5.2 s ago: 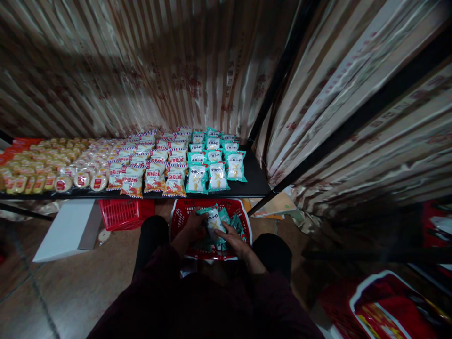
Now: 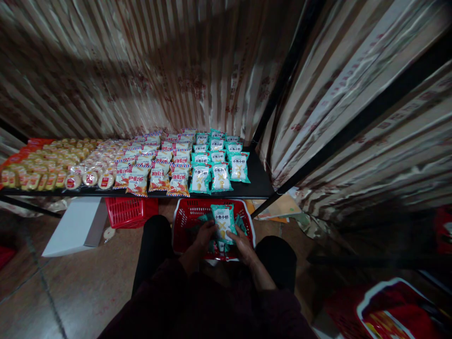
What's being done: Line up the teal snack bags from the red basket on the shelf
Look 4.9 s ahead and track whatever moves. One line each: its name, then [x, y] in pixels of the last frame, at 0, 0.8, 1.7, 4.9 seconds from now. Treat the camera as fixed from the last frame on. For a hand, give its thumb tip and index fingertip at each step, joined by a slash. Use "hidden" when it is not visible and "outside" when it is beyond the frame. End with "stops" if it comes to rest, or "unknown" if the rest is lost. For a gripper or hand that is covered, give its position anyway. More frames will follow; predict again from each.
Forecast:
teal snack bag: [223, 223] [244, 210] [265, 164] hidden
left hand: [220, 225]/[217, 223] [241, 215]/[237, 209] [258, 169]/[255, 163] unknown
right hand: [228, 230]/[227, 222] [250, 218]/[250, 207] [269, 171]/[275, 164] unknown

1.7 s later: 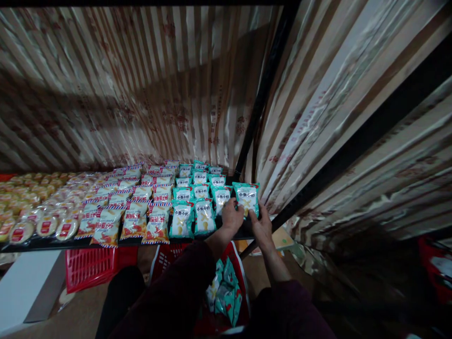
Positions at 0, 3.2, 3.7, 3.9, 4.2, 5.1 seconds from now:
teal snack bag: [246, 200] hidden hidden hidden [233, 178] [228, 171]

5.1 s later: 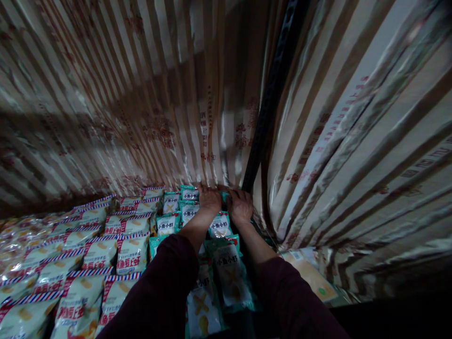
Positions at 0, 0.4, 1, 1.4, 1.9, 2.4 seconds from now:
teal snack bag: [229, 198] [229, 198] [234, 206] stops
left hand: [218, 195]/[217, 194] [216, 193]/[214, 192] [220, 210]/[222, 202] [249, 317]/[241, 278] [230, 290]/[233, 270] [236, 317]/[242, 291]
right hand: [229, 197]/[229, 190] [226, 197]/[227, 189] [244, 206]/[239, 202] [243, 223]/[235, 218] [240, 228]/[230, 225] [250, 250]/[240, 241]

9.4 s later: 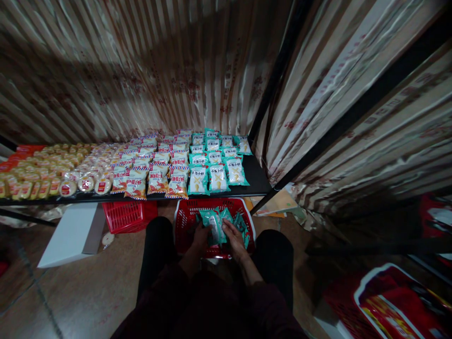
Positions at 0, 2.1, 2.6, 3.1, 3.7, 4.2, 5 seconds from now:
teal snack bag: [213, 227] [223, 222] [227, 221] [235, 217] [249, 202] [258, 183] [260, 166]

